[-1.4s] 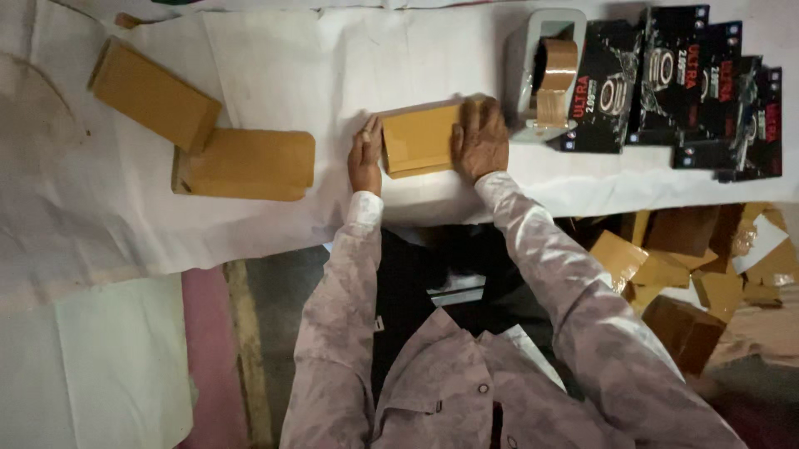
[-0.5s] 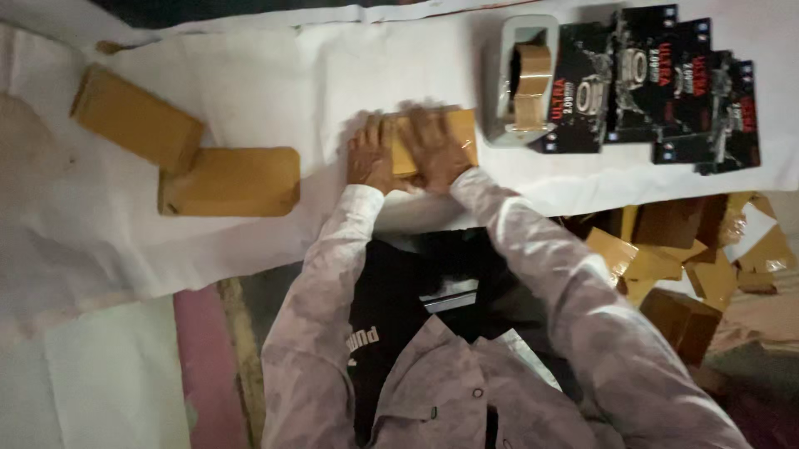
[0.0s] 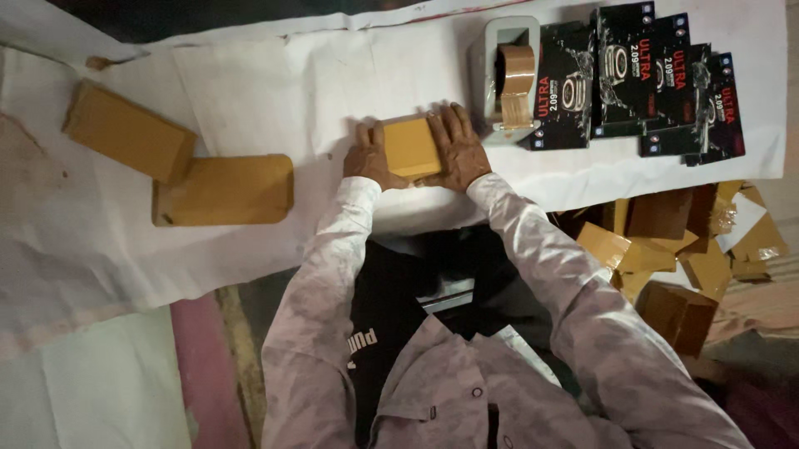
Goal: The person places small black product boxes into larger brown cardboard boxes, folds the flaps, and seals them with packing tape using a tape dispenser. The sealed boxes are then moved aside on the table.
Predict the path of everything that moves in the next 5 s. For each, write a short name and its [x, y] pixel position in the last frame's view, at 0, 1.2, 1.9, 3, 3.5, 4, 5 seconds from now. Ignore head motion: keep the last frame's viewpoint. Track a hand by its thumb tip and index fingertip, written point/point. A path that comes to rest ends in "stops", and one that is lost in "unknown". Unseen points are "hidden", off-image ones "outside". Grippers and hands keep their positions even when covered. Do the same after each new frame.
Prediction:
brown cardboard box: [418, 146] [422, 161] [684, 277] hidden hidden hidden hidden
brown cardboard box: [131, 132] [131, 132] [131, 132] [131, 132] [105, 106] [344, 77] [403, 116]
left hand: [411, 185]/[376, 121] [408, 196]/[382, 133] [395, 201]/[394, 188] [274, 175]/[266, 168] [155, 99]/[91, 114] [391, 131]/[332, 96] [428, 105]/[377, 69]
right hand: [418, 185]/[432, 111] [435, 153]/[460, 122] [693, 311]/[685, 296] [477, 192]/[485, 191] [473, 194]/[483, 191] [486, 184]/[497, 184] [564, 137]/[569, 125]

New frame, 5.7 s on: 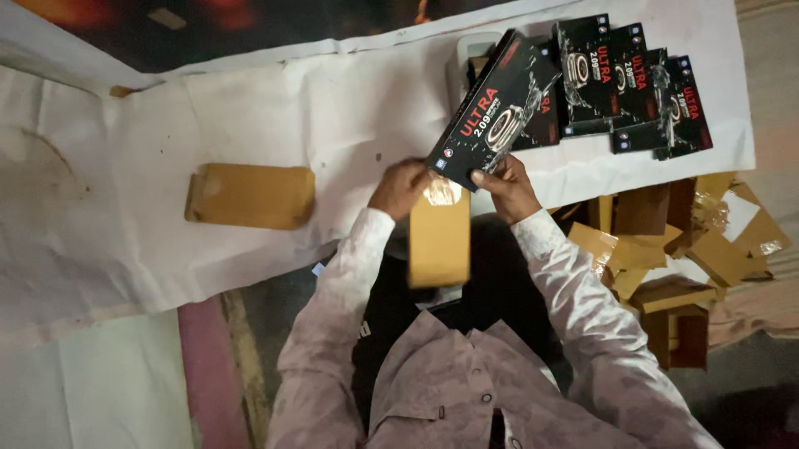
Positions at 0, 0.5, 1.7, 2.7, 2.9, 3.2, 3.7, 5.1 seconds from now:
brown cardboard box: [439, 233] [442, 263] [417, 186] [416, 168] [416, 165] [415, 185] [417, 198] [414, 198]
black ULTRA product box: [494, 110] [430, 141] [466, 103] [422, 150] [418, 135] [404, 144] hidden hidden
left hand: [428, 175]/[423, 173] [419, 198]/[424, 178] [385, 143]/[397, 129] [404, 136]/[400, 133] [408, 129]/[402, 124] [404, 150]/[389, 145] [400, 153]/[376, 144] [412, 171]/[355, 134]
right hand: [475, 175]/[474, 157] [466, 193]/[457, 157] [446, 151]/[446, 135] [431, 167]/[433, 129] [429, 150]/[445, 112] [421, 151]/[420, 137] [422, 149]/[428, 134] [404, 159]/[421, 144]

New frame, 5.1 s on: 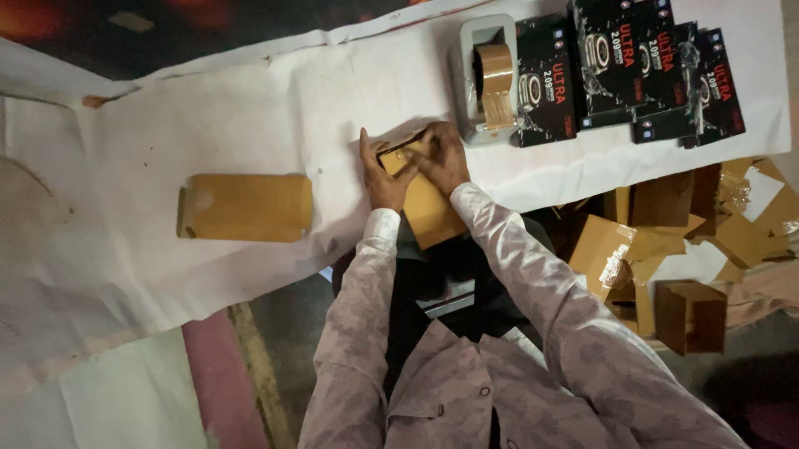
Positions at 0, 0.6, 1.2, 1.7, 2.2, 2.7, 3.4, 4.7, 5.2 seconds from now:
brown cardboard box: [422, 193] [425, 193] [430, 193] [427, 192] [431, 194] [434, 175] [440, 171] [427, 183] [428, 187]
strip of brown packing tape: hidden hidden hidden hidden hidden hidden [489, 129] [425, 143] [430, 140]
left hand: [420, 166]/[360, 131] [415, 159]/[398, 144] [412, 154]/[402, 142] [412, 155]/[407, 147] [458, 195]/[419, 156] [459, 155]/[437, 123] [467, 150]/[444, 119] [456, 163]/[391, 129] [463, 167]/[385, 136]
right hand: [411, 154]/[429, 138] [430, 144]/[428, 133] [424, 140]/[427, 128] [503, 106]/[511, 113] [493, 102]/[493, 104] [486, 101]/[490, 105] [499, 139]/[501, 142] [430, 141]/[439, 115] [432, 127]/[426, 113]

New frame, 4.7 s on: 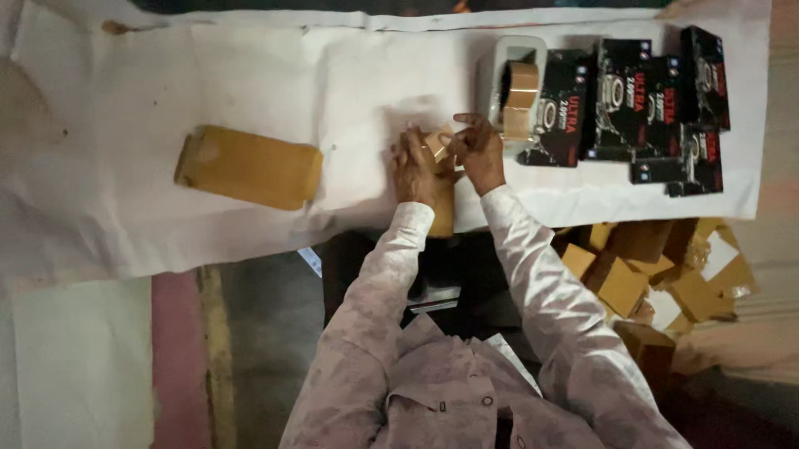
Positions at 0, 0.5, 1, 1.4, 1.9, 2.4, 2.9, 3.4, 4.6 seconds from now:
left hand: [462, 171]/[409, 124] [469, 176]/[401, 130] [464, 175]/[400, 132] [463, 175]/[410, 135] [464, 170]/[403, 134] [465, 170]/[403, 134] [459, 170]/[410, 134] [452, 162]/[406, 136] [421, 166]/[409, 136]
right hand: [445, 143]/[457, 121] [443, 132]/[441, 117] [429, 143]/[457, 105] [431, 141]/[452, 105] [420, 135]/[422, 108] [435, 139]/[437, 112] [437, 131]/[467, 86] [429, 146]/[424, 134] [446, 172]/[442, 158]

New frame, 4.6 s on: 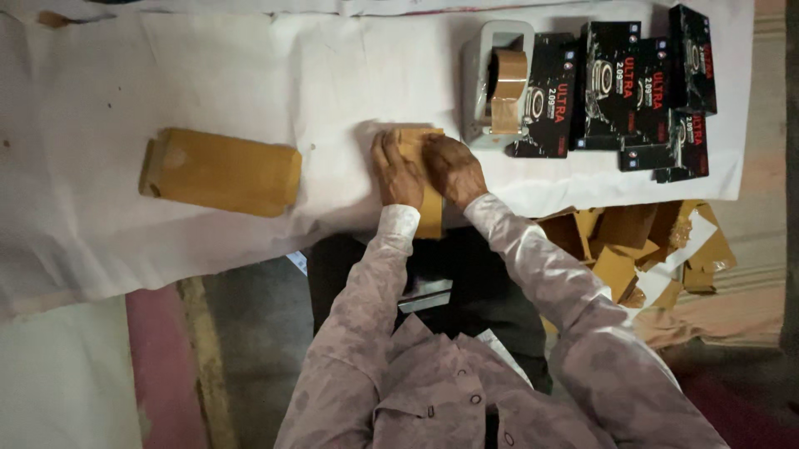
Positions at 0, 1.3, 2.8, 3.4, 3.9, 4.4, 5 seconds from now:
brown cardboard box: [418, 182] [416, 185] [408, 155] [394, 125] [424, 159] [420, 155] [414, 151]
left hand: [407, 160]/[392, 129] [425, 139]/[410, 129] [396, 193]/[362, 138] [364, 145]/[349, 132] [392, 153]/[386, 131] [391, 142]/[384, 127] [424, 145]/[392, 124]
right hand: [432, 165]/[428, 151] [425, 223]/[451, 199] [429, 187]/[429, 132] [415, 143]/[425, 105] [404, 167]/[410, 136] [436, 137]/[456, 120] [445, 162]/[474, 137]

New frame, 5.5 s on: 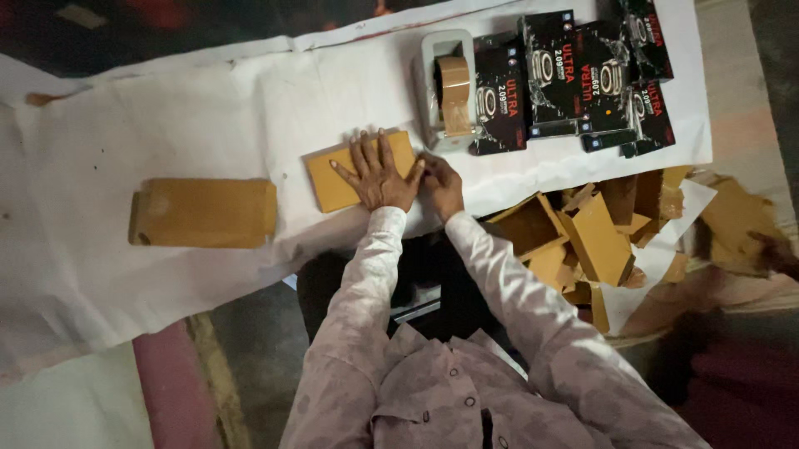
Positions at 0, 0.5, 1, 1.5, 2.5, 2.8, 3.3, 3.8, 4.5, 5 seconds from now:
strip of brown packing tape: hidden hidden hidden hidden [454, 130] [440, 170] [413, 155] [417, 155] hidden hidden
left hand: [423, 164]/[378, 128] [414, 169]/[369, 131] [415, 167]/[369, 131] [417, 168]/[370, 131] [416, 166]/[372, 130] [422, 164]/[373, 132] [420, 161]/[369, 134] [412, 155]/[373, 133] stops
right hand: [427, 175]/[423, 154] [463, 113]/[471, 119] [465, 106]/[459, 102] [471, 125]/[472, 122] [463, 139]/[466, 139] [446, 175]/[456, 162] [419, 154]/[422, 152] [425, 148]/[433, 149] [412, 154]/[423, 152] [415, 154]/[427, 153]

